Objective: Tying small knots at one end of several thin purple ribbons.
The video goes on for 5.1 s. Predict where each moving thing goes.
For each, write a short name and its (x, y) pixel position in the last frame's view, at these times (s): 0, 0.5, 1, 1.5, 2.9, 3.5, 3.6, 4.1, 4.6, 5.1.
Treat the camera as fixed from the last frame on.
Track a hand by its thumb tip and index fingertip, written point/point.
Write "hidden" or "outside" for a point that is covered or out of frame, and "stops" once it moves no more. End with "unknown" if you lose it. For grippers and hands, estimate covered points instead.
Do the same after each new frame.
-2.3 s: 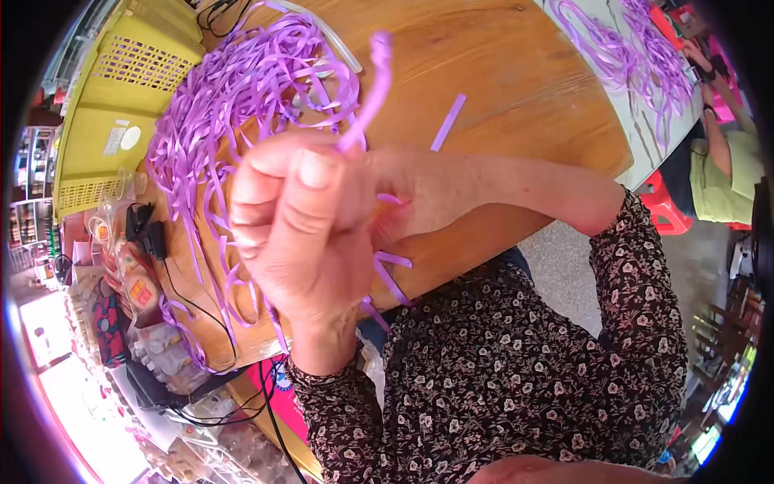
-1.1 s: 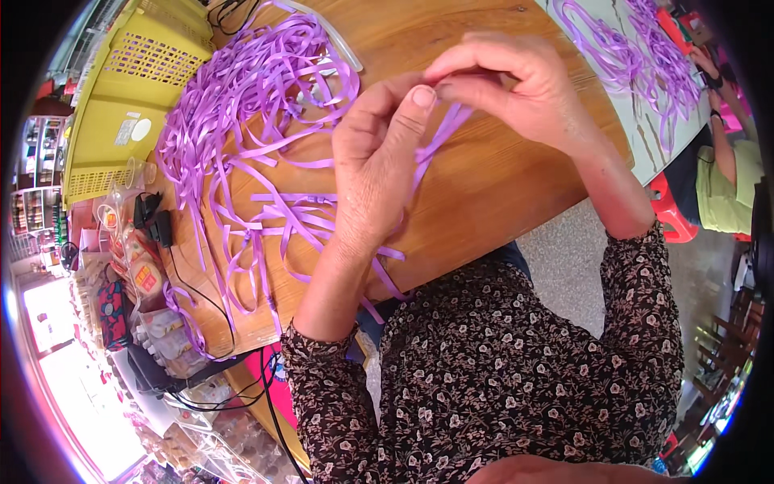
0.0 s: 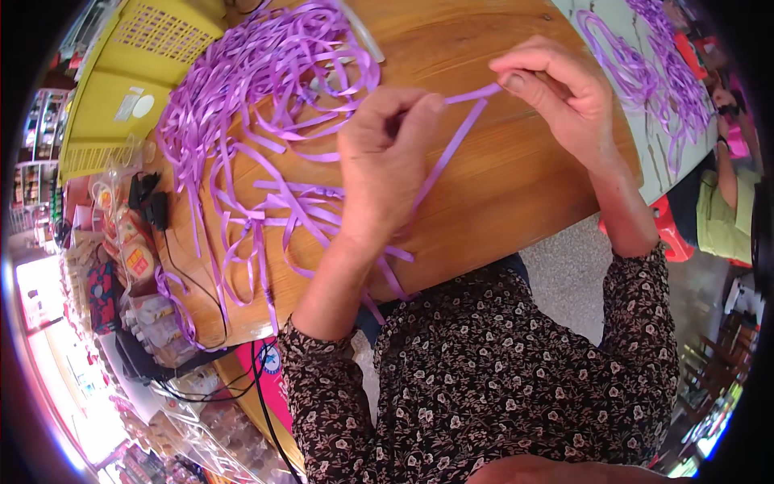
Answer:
thin purple ribbon with clasp beads: (469, 96) (457, 107) (461, 129) (482, 79) (433, 119) (443, 123) (443, 118) (442, 114) (450, 117) (444, 114)
left hand: (436, 104)/(433, 108) (430, 110)/(430, 115) (441, 115)/(438, 113) (449, 115)/(446, 99) (430, 116)/(431, 112) (441, 125)/(442, 122) (440, 122)/(440, 119) (440, 120)/(439, 112) (445, 125)/(446, 115) (431, 121)/(438, 114)
right hand: (506, 84)/(500, 69) (484, 113)/(473, 89) (488, 143)/(475, 137) (513, 101)/(472, 79) (460, 120)/(441, 105) (464, 100)/(460, 85) (466, 103)/(470, 94) (457, 112)/(460, 109) (459, 109)/(454, 112) (460, 121)/(453, 104)

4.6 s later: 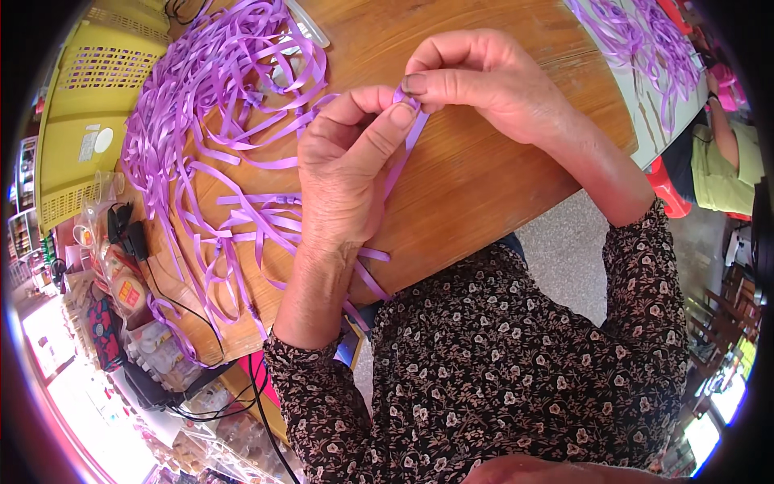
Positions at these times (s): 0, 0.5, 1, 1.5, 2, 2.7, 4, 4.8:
thin purple ribbon with clasp beads: (404, 98) (395, 97) (397, 95) (391, 95) (409, 94) (426, 100) (399, 103) (388, 110)
left hand: (398, 109)/(399, 96) (381, 107)/(389, 98) (389, 111)/(393, 98) (388, 108)/(393, 99) (400, 107)/(401, 89) (421, 122)/(419, 103) (383, 111)/(390, 109) (375, 113)/(386, 119)
right hand: (414, 87)/(409, 91) (415, 101)/(402, 84) (426, 104)/(432, 96) (423, 108)/(432, 95) (441, 84)/(446, 79) (441, 86)/(420, 65) (439, 64)/(430, 64) (439, 90)/(437, 75)

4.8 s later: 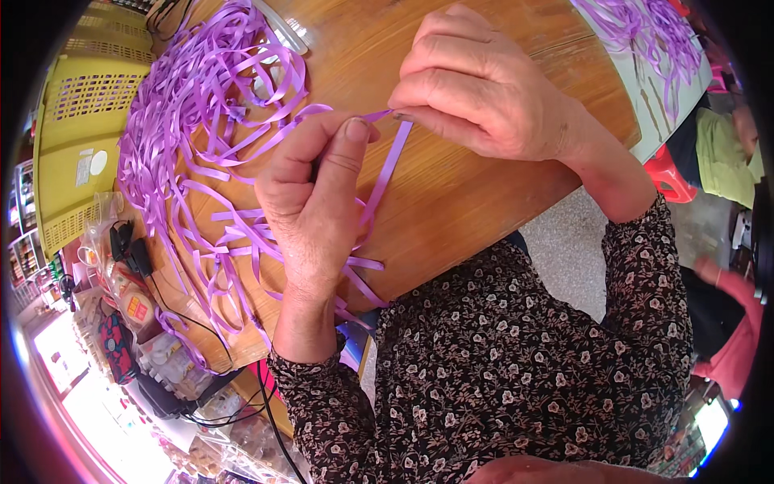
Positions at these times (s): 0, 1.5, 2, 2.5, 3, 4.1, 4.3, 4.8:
thin purple ribbon with clasp beads: (376, 116) (289, 82) (306, 205) (282, 161) (333, 99) (324, 254) (311, 266) (326, 253)
left hand: (363, 120)/(375, 125) (239, 175)/(229, 154) (280, 223)/(320, 216) (201, 256)/(199, 242) (162, 306)/(172, 304) (217, 283)/(208, 249) (242, 275)/(232, 245) (276, 250)/(267, 223)
right hand: (430, 92)/(426, 76) outside (320, 231)/(258, 211) (504, 45)/(486, 27) outside (388, 67)/(336, 44) (308, 187)/(259, 167) (302, 225)/(260, 204)

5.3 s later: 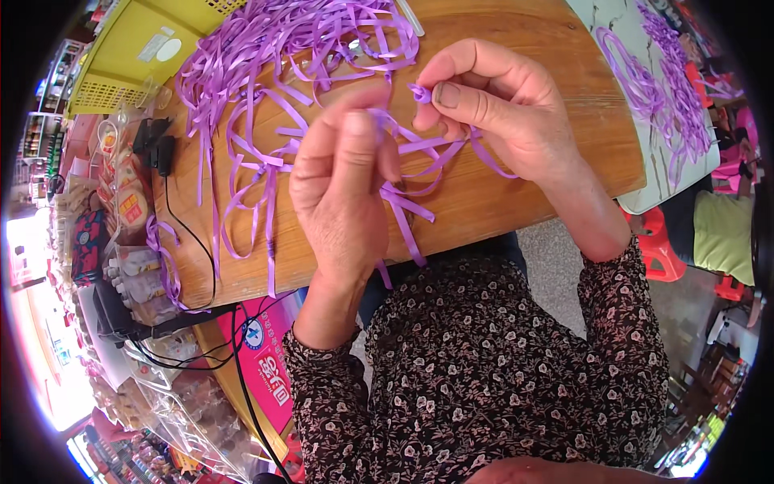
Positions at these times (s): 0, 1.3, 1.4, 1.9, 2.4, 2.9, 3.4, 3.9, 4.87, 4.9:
thin purple ribbon with clasp beads: (433, 143) (436, 128) (433, 145) (497, 177) (487, 165) (487, 160) (481, 146) (450, 140) (474, 159) (472, 160)
left hand: (384, 122)/(395, 97) (319, 82)/(336, 61) (244, 88)/(264, 59) (447, 122)/(449, 90) (446, 118)/(450, 94) (452, 127)/(456, 112) (467, 144)/(470, 140) (449, 159)/(451, 164) (424, 147)/(427, 133) (423, 147)/(427, 134)
right hand: (445, 95)/(424, 79) (479, 95)/(459, 83) (516, 85)/(497, 74) (506, 105)/(499, 77) (495, 118)/(489, 88) (480, 141)/(475, 108) (484, 158)/(482, 125) (469, 168)/(469, 138) (501, 144)/(494, 103) (497, 134)/(488, 88)

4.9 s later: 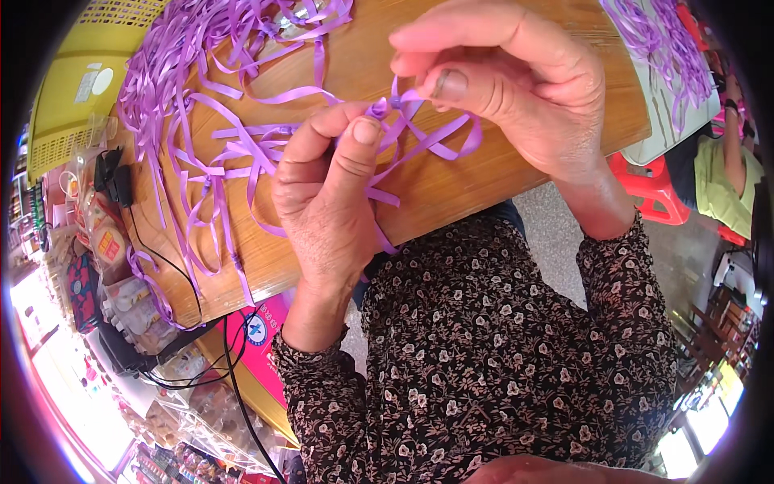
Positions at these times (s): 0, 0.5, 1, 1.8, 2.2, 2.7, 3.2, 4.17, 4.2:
thin purple ribbon with clasp beads: (426, 139) (438, 134) (398, 130) (425, 136) (420, 137) (428, 139) (428, 142) (405, 145) (402, 143)
left hand: (363, 128)/(367, 108) (362, 99)/(380, 89) (353, 99)/(370, 93) (374, 108)/(381, 97) (375, 118)/(379, 104) (384, 120)/(382, 104) (402, 128)/(399, 124) (409, 152)/(394, 151) (408, 151)/(393, 147)
right hand: (456, 101)/(424, 34) (419, 77)/(399, 46) (407, 104)/(398, 78) (431, 93)/(409, 71) (427, 94)/(412, 68) (425, 107)/(409, 91) (431, 116)/(418, 105) (428, 140)/(412, 123) (427, 136)/(409, 120)

